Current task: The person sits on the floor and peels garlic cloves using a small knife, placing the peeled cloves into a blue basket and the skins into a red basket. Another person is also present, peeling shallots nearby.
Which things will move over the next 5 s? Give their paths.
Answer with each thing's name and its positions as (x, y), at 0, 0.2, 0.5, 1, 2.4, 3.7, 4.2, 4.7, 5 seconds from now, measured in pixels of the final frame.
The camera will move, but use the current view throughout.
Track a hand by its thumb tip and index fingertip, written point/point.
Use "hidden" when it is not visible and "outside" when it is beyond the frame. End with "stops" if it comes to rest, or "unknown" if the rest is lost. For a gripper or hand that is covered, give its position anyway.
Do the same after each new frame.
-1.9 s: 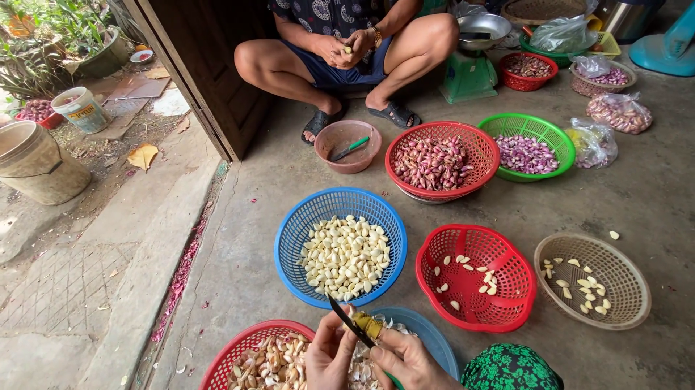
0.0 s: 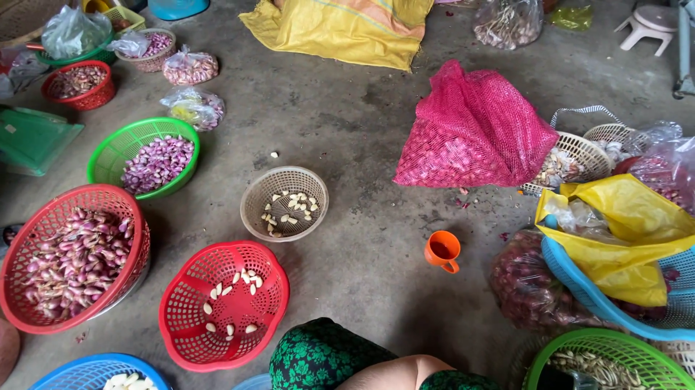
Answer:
small knife with green handle: hidden hidden (390, 263) outside outside outside outside outside outside

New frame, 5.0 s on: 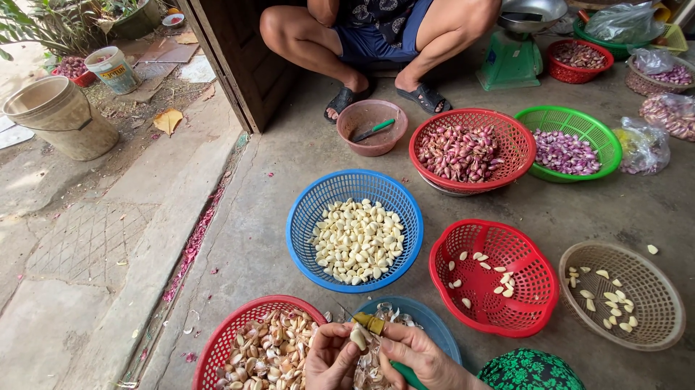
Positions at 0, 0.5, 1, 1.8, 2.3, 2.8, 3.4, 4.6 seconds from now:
small knife with green handle: (382, 349) (423, 339) (404, 372) (398, 374) (380, 359) (379, 362) (420, 349) (436, 358)
garlic clove: (357, 338) (344, 332) hidden hidden hidden hidden hidden hidden
garlic clove: hidden hidden hidden hidden (288, 318) (316, 325) (358, 336) (360, 332)
left hand: (353, 349)/(345, 332) (339, 340)/(340, 318) (272, 345)/(274, 345) (287, 368)/(285, 359) (291, 324)/(288, 313) (353, 352)/(354, 334) (357, 350)/(349, 335) (349, 335)/(362, 319)
right hand: (383, 343)/(355, 332) (415, 318)/(390, 292) (402, 371)/(372, 357) (388, 365)/(368, 352) (383, 369)/(364, 342) (380, 371)/(365, 357) (416, 329)/(395, 312) (429, 338)/(408, 321)

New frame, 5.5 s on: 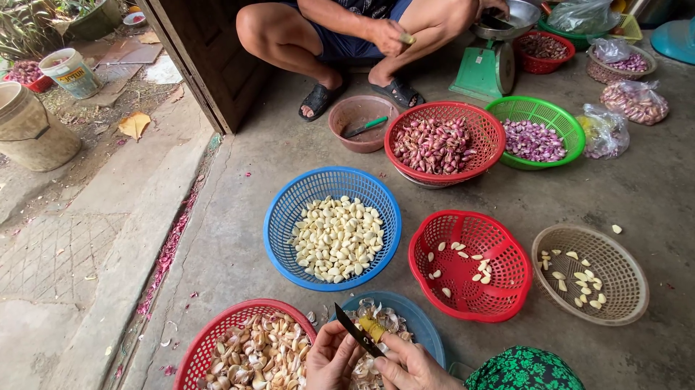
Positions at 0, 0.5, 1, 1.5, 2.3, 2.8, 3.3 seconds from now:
small knife with green handle: (377, 352) (414, 334) outside outside (363, 379) (374, 372) (365, 388)
garlic clove: hidden hidden hidden hidden hidden (329, 351) (343, 366)
left hand: (350, 340)/(348, 326) (337, 271)/(323, 246) (326, 320)/(321, 318) (266, 348)/(270, 339) (267, 353)/(269, 353) (328, 363)/(327, 343) (352, 379)/(347, 361)
right hand: (381, 364)/(371, 346) (414, 331)/(400, 311) outside/(482, 381) (399, 379)/(384, 344) outside/(354, 363) (377, 388)/(369, 356) outside/(362, 371)

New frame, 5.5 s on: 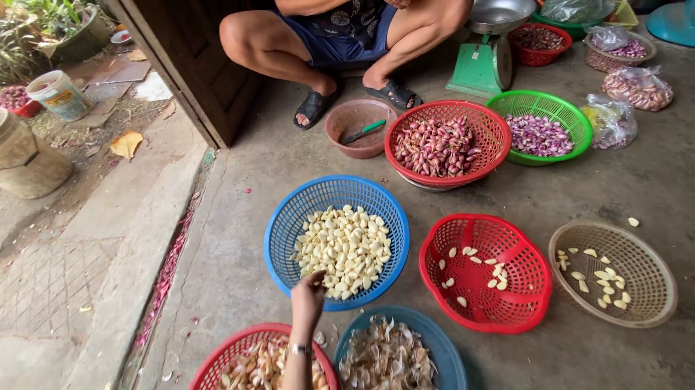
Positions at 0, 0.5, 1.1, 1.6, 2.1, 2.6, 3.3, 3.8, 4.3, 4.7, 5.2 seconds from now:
garlic clove: hidden hidden hidden hidden hidden hidden hidden hidden (302, 388) outside outside
left hand: (323, 287)/(325, 273) (326, 256)/(325, 257) (398, 376)/(393, 354) outside outside (311, 354)/(309, 323) outside outside outside/(306, 382) outside outside

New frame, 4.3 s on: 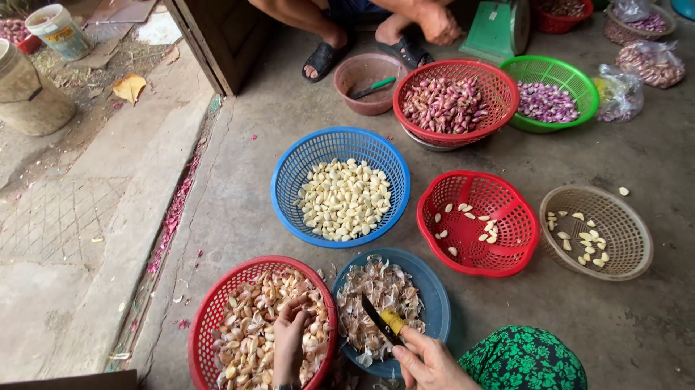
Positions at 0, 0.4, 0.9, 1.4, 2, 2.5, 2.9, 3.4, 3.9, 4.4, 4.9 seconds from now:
small knife with green handle: (395, 340) (381, 346) (385, 345) (385, 349) (387, 352) (391, 344) (422, 337) (452, 324) (390, 367) (402, 340) (403, 313)
garlic clove: (303, 303) (356, 322) (364, 332) (371, 341) (373, 344) (371, 325) (367, 313) hidden hidden hidden hidden
left hand: (306, 313)/(307, 300) (359, 333)/(354, 314) (373, 339)/(371, 325) (372, 346)/(367, 331) (373, 353)/(371, 337) (369, 336)/(362, 320) (363, 319)/(366, 300) (401, 300)/(398, 266) (399, 327)/(398, 294) (363, 297)/(357, 288) (257, 360)/(249, 358)
right hand: (397, 352)/(388, 337) (387, 359)/(374, 330) (392, 359)/(378, 340) (397, 364)/(380, 342) (398, 368)/(380, 346) (398, 357)/(387, 324) (421, 327)/(404, 305) (453, 311)/(441, 296) outside/(367, 334) (403, 372)/(391, 322) (402, 331)/(398, 302)

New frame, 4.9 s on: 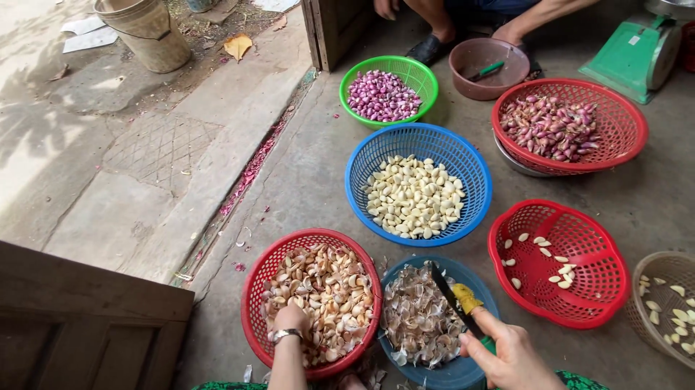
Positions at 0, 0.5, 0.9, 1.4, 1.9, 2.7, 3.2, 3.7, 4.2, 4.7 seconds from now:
small knife with green handle: (471, 324) (453, 321) (440, 317) (437, 337) (440, 340) (469, 355) (462, 340) (469, 352) (463, 344) (451, 347)
garlic clove: hidden hidden (354, 265) hidden hidden (424, 316) (430, 324) (439, 333) (437, 334) (427, 334)
left hand: (302, 318)/(294, 314) (316, 286)/(317, 282) (357, 271)/(356, 261) (417, 329)/(420, 311) (424, 333)/(424, 330) (419, 327)/(411, 312) (421, 329)/(425, 315) (437, 343)/(437, 330) (426, 340)/(425, 327) (425, 333)/(426, 323)
right hand: (468, 341)/(467, 312) (451, 340)/(445, 311) (444, 333)/(432, 319) (441, 351)/(426, 322) (444, 355)/(427, 324) (471, 347)/(453, 309) (469, 346)/(446, 326) (469, 353)/(447, 338) (473, 351)/(450, 335) (460, 364)/(441, 331)

